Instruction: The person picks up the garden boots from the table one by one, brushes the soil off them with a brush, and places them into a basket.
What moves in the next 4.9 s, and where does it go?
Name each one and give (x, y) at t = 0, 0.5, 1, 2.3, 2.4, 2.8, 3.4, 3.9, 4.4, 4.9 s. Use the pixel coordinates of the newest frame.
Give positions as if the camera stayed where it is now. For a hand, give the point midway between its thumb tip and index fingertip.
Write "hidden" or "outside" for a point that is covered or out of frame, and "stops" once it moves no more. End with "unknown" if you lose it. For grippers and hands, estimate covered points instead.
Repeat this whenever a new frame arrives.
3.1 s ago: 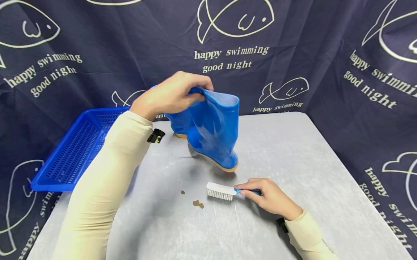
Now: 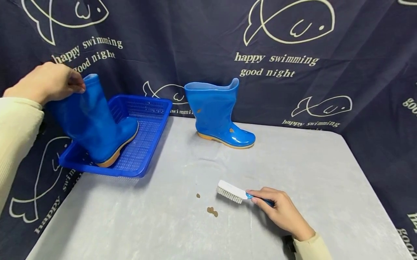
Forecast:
blue rubber boot: (94, 126) (93, 133) (90, 135) stops
blue rubber boot: (216, 116) (216, 116) (216, 116) (216, 116) (216, 116) (218, 115) (218, 118) (232, 134) (239, 152) (237, 149)
white brush with blue handle: (242, 194) (242, 195) (242, 196) (246, 183) (247, 180) (251, 171) (256, 160) (256, 158) (250, 166) (246, 155)
left hand: (81, 87) (82, 104) (103, 93) (202, 80) (202, 81) (206, 90) (213, 94) (230, 96) (233, 113) (228, 105)
right hand: (254, 197) (254, 199) (255, 200) (259, 187) (259, 185) (265, 176) (268, 167) (270, 166) (267, 170) (264, 160)

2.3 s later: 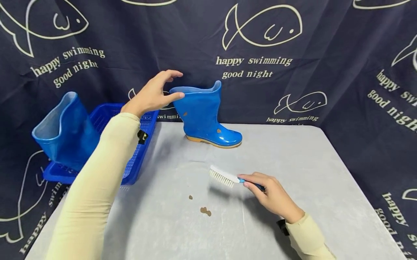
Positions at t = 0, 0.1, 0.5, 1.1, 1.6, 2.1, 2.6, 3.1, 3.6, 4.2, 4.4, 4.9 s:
blue rubber boot: (203, 117) (203, 117) (204, 116) (203, 119) (217, 133) (225, 150) (223, 148) stops
white brush with blue handle: (233, 178) (234, 176) (238, 167) (241, 157) (241, 155) (236, 162) (231, 152) (231, 148) (231, 136) (228, 140) (228, 136) (225, 144)
left hand: (185, 84) (185, 85) (190, 93) (197, 97) (213, 98) (217, 113) (212, 107) (210, 112) stops
right hand: (246, 181) (245, 179) (251, 171) (253, 162) (254, 160) (252, 164) (248, 155) (247, 151) (245, 140) (242, 143) (244, 139) (240, 145)

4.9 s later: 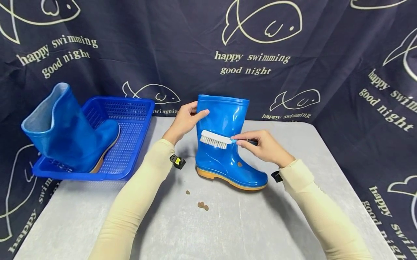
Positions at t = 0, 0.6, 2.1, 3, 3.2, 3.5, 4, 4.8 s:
white brush with blue handle: (225, 140) (224, 141) (256, 154) (262, 162) (261, 168) (255, 180) (254, 164) (251, 178)
right hand: (239, 141) (238, 143) (270, 158) (277, 167) (276, 172) (271, 182) (269, 168) (265, 180)

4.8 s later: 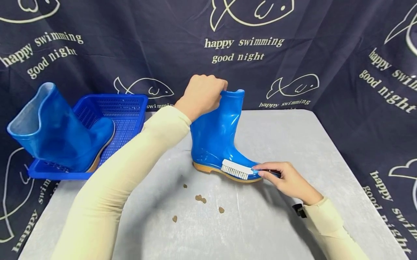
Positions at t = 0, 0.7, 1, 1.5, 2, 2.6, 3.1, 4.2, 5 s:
blue rubber boot: (216, 137) (218, 139) (225, 146) (215, 130) (209, 124) (213, 129) stops
white brush with blue handle: (246, 170) (252, 165) (255, 164) (257, 163) (253, 159) (247, 144) (228, 128) (225, 126) (223, 130)
left hand: (226, 92) (231, 95) (227, 100) (221, 92) (215, 89) (217, 93) (207, 96) stops
right hand: (261, 172) (267, 168) (271, 168) (274, 167) (269, 163) (262, 149) (243, 132) (241, 131) (238, 132)

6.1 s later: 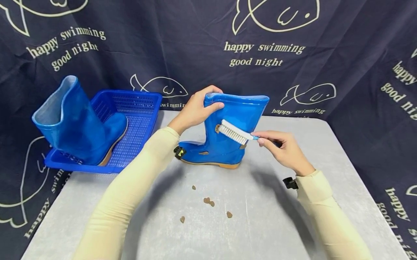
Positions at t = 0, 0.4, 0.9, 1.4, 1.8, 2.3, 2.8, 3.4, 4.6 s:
white brush with blue handle: (244, 134) (236, 141) (240, 133) (236, 148) (238, 139) (238, 134) (241, 154) (267, 148) (258, 157)
right hand: (260, 139) (253, 144) (254, 142) (251, 155) (251, 146) (254, 142) (258, 160) (284, 157) (274, 158)

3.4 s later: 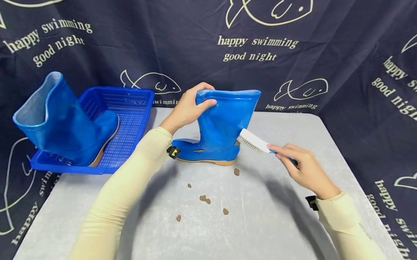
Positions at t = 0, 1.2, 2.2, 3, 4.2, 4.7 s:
white brush with blue handle: (262, 145) (253, 154) (225, 155) (213, 152) (235, 159) (251, 157)
left hand: (219, 96) (217, 92) (216, 93) (217, 93) (223, 92) (241, 97)
right hand: (278, 153) (268, 155) (239, 159) (228, 157) (250, 161) (267, 162)

